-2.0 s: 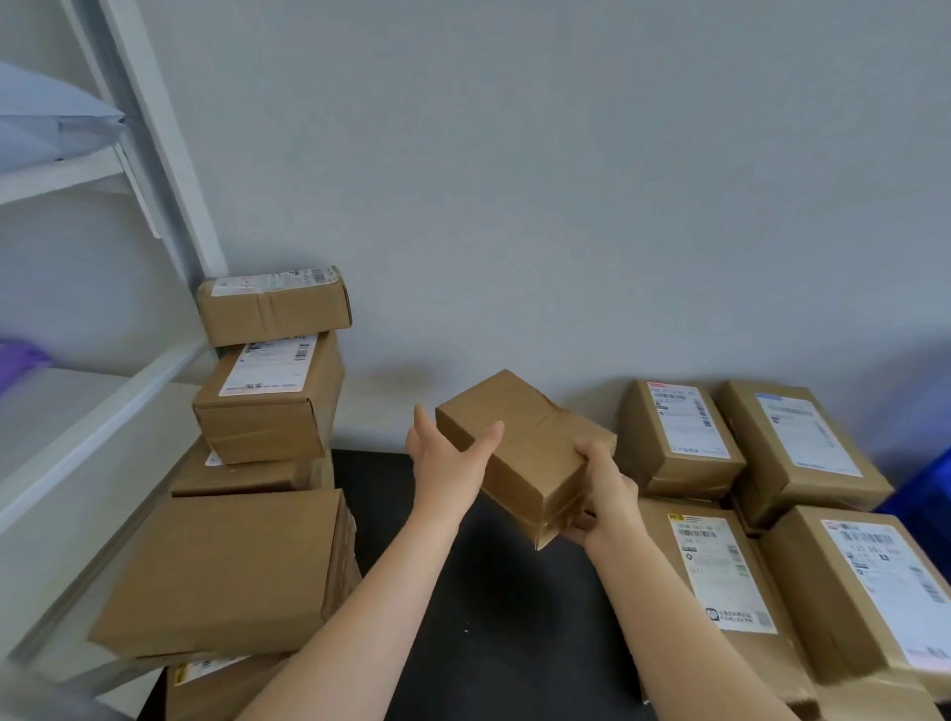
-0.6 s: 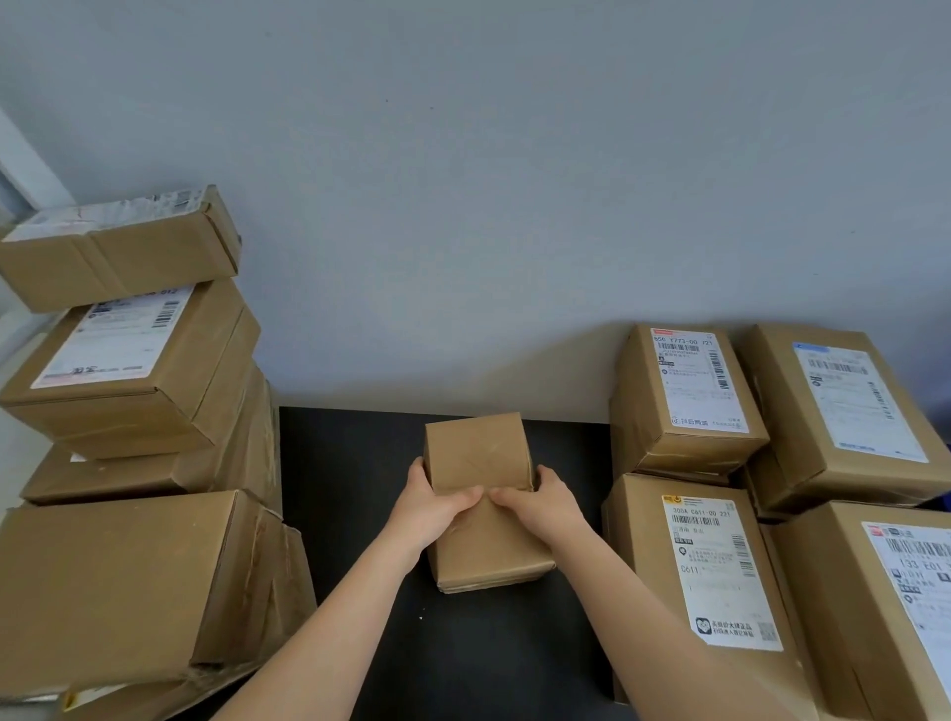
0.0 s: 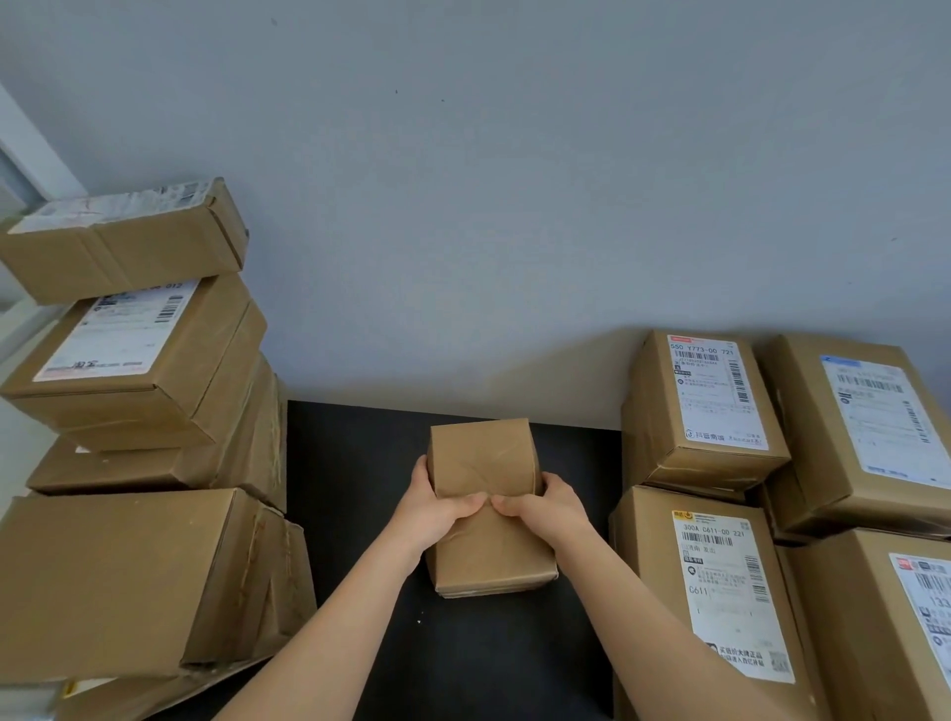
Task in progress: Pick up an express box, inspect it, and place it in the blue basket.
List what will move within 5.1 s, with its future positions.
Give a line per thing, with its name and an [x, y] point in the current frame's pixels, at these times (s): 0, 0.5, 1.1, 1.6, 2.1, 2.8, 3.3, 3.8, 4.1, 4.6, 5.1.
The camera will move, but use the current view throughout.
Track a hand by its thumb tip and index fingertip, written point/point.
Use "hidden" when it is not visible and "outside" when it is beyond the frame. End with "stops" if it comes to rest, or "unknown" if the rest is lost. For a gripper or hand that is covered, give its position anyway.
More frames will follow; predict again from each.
cardboard box with yellow-marked shipping label: [489, 507] [488, 508] [481, 501] [468, 498] [479, 498] [479, 498] [491, 499] [495, 502] [491, 500] [480, 511] [479, 513]
left hand: [487, 492]/[427, 453] [486, 494]/[426, 463] [430, 453]/[427, 465] [446, 454]/[422, 446] [469, 460]/[446, 450] [468, 459]/[448, 457] [429, 466]/[441, 468] [428, 487]/[443, 469] [430, 481]/[412, 459] [459, 494]/[424, 470] [466, 502]/[436, 471]
right hand: [490, 494]/[538, 470] [494, 495]/[532, 471] [518, 481]/[535, 471] [500, 454]/[500, 454] [479, 470]/[501, 457] [476, 471]/[501, 461] [497, 460]/[532, 416] [453, 492]/[528, 418] [466, 479]/[528, 421] [496, 495]/[527, 452] [491, 505]/[530, 452]

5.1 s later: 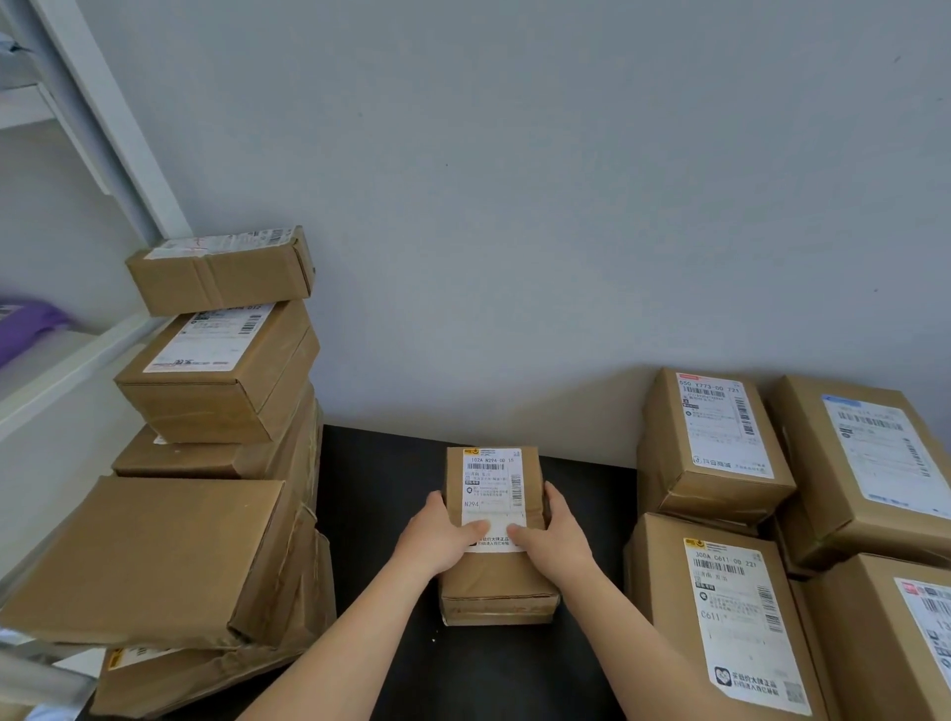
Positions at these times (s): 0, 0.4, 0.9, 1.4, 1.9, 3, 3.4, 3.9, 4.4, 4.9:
cardboard box with yellow-marked shipping label: [496, 534] [495, 533] [496, 532] [496, 533] [499, 531] [493, 519] [502, 518] [518, 520] stops
left hand: [485, 522]/[457, 493] [483, 524]/[448, 491] [483, 522]/[451, 489] [483, 523]/[446, 488] [455, 482]/[453, 495] [461, 473]/[434, 463] [486, 477]/[453, 457] [510, 482]/[488, 467] [510, 486]/[483, 481] [509, 483]/[486, 484]
right hand: [508, 525]/[547, 478] [507, 527]/[548, 479] [509, 526]/[549, 477] [507, 525]/[548, 477] [534, 510]/[549, 490] [515, 497]/[531, 476] [504, 479]/[530, 475] [527, 487]/[534, 482] [529, 487]/[531, 490] [530, 487]/[528, 495]

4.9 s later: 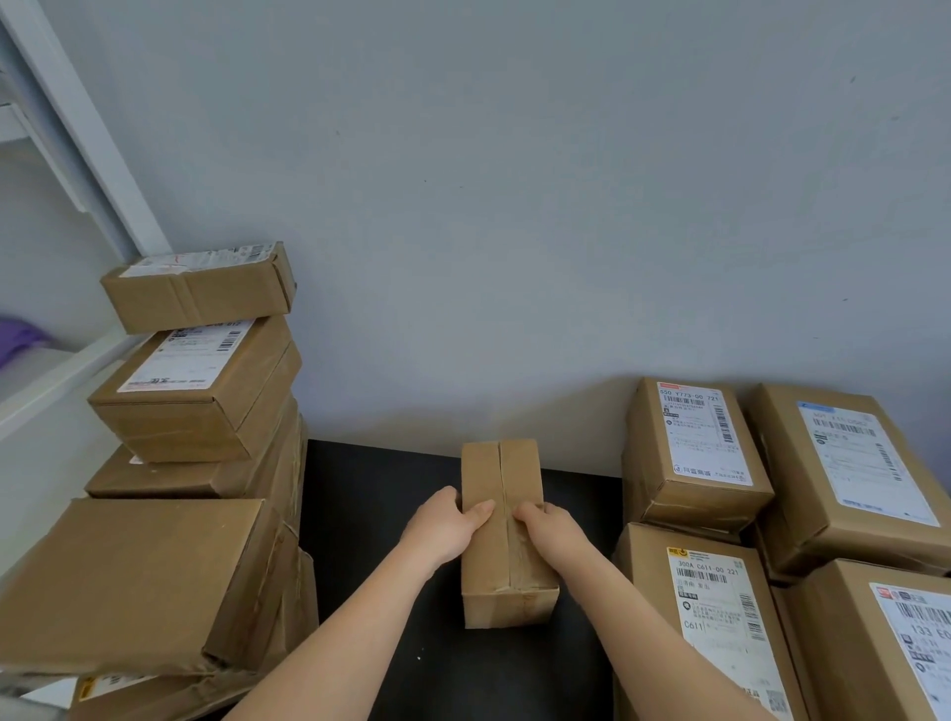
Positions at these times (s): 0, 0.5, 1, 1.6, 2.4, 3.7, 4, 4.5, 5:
cardboard box with yellow-marked shipping label: [505, 532] [505, 532] [508, 522] [497, 497] [485, 509] [484, 504] [489, 494] [489, 485] [486, 507]
left hand: [493, 496]/[471, 497] [489, 493]/[468, 496] [474, 469]/[482, 483] [447, 432]/[461, 450] [480, 470]/[445, 463] [443, 574]/[447, 524] [466, 550]/[452, 505] [473, 513]/[460, 480] [469, 466]/[464, 452]
right hand: [514, 501]/[513, 508] [513, 500]/[518, 506] [527, 485]/[533, 501] [539, 442]/[531, 458] [495, 479]/[511, 476] [526, 575]/[525, 531] [495, 556]/[498, 528] [485, 582]/[508, 499] [497, 521]/[511, 474]

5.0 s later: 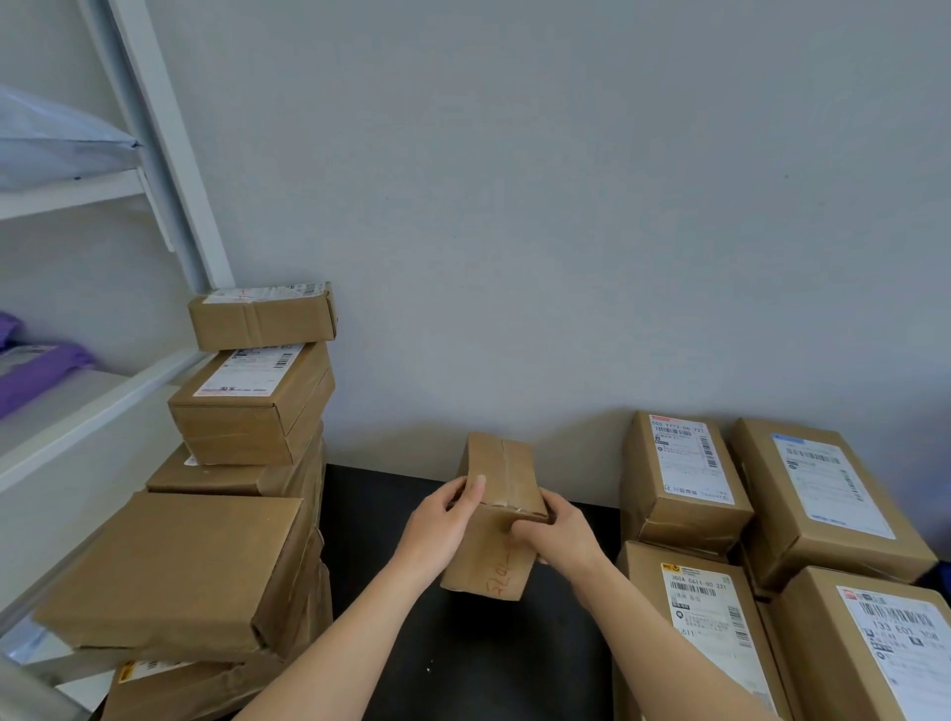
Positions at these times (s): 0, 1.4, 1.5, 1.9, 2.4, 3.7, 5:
cardboard box with yellow-marked shipping label: [498, 516] [493, 526] [492, 527] [491, 528] [499, 532] [496, 553] [775, 475]
left hand: [485, 475]/[478, 468] [484, 479]/[465, 476] [481, 481]/[464, 478] [480, 482]/[448, 469] [450, 462]/[448, 451] [488, 516]/[464, 529] [738, 431]/[696, 405]
right hand: [508, 529]/[520, 490] [501, 486]/[504, 477] [500, 489]/[503, 481] [499, 490]/[501, 482] [525, 473]/[540, 458] [529, 536]/[542, 493] [840, 472]/[829, 459]

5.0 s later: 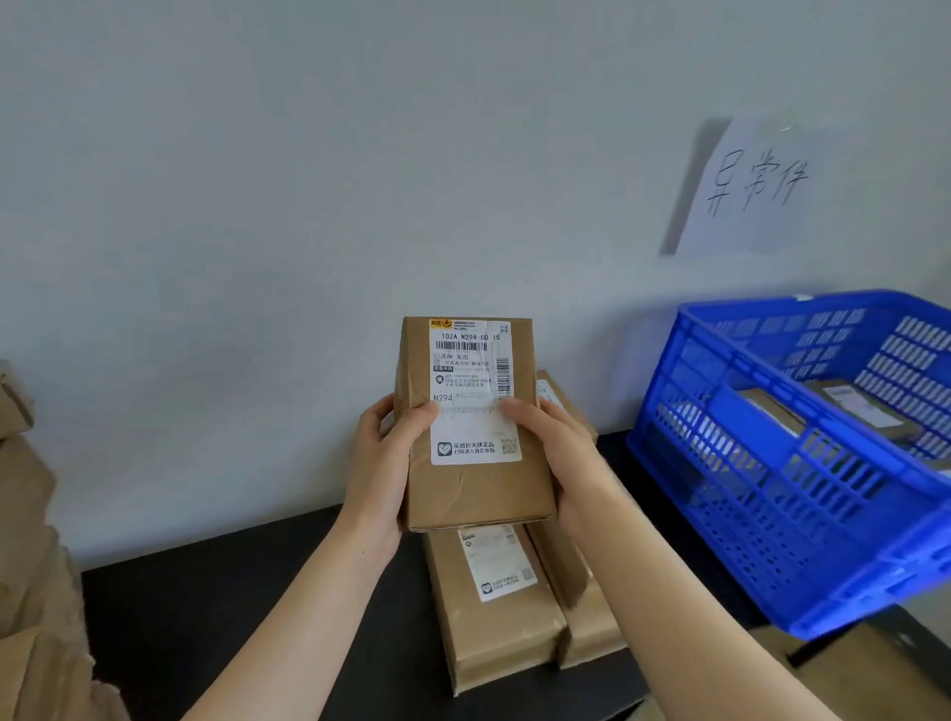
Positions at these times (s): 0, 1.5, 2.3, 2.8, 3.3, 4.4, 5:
cardboard box with yellow-marked shipping label: [473, 421] [901, 395] [909, 499] [909, 504] [876, 509] [892, 533] [859, 526]
cardboard box with red-marked shipping label: hidden [724, 465] [724, 465] [724, 465] [745, 462] [754, 444] [754, 444]
left hand: [432, 401]/[412, 388] [915, 364]/[880, 351] [923, 449]/[907, 451] [930, 454]/[895, 457] [805, 432]/[756, 416] [887, 477]/[871, 466] [820, 394]/[802, 403]
right hand: [495, 407]/[498, 399] [937, 354]/[923, 331] [897, 431]/[872, 435] [853, 404]/[831, 402] [844, 436]/[835, 443] [896, 429]/[877, 430] [840, 375]/[832, 385]

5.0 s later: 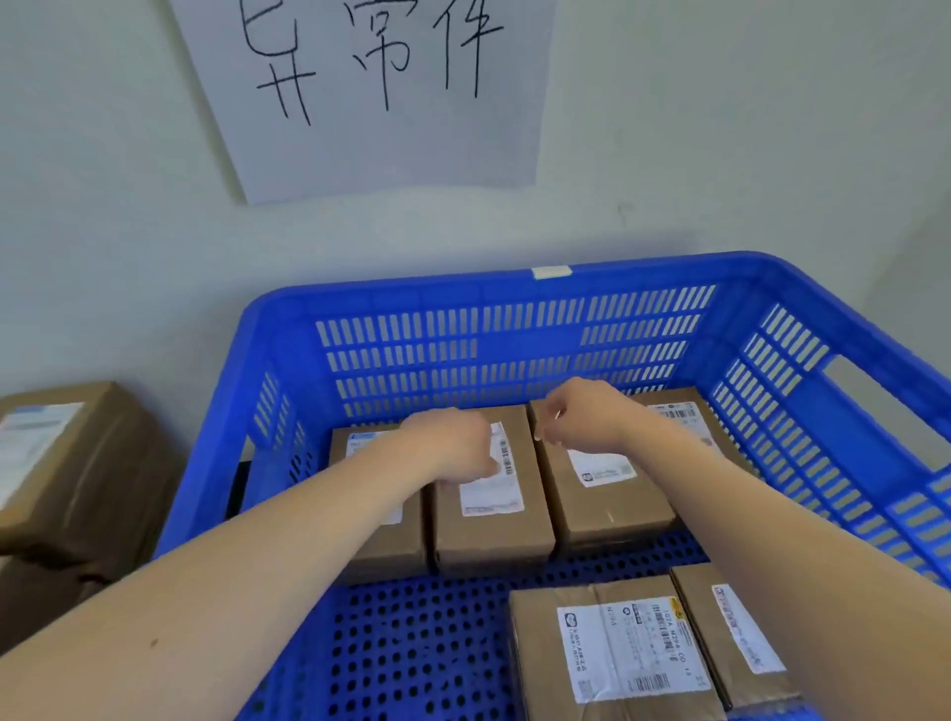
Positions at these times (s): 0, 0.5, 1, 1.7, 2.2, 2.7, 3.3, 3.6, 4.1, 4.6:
left hand: [495, 457]/[473, 464] [68, 350]/[72, 358] outside outside outside outside outside outside outside outside
right hand: [548, 422]/[547, 435] [183, 387]/[169, 394] outside outside outside outside outside outside outside outside

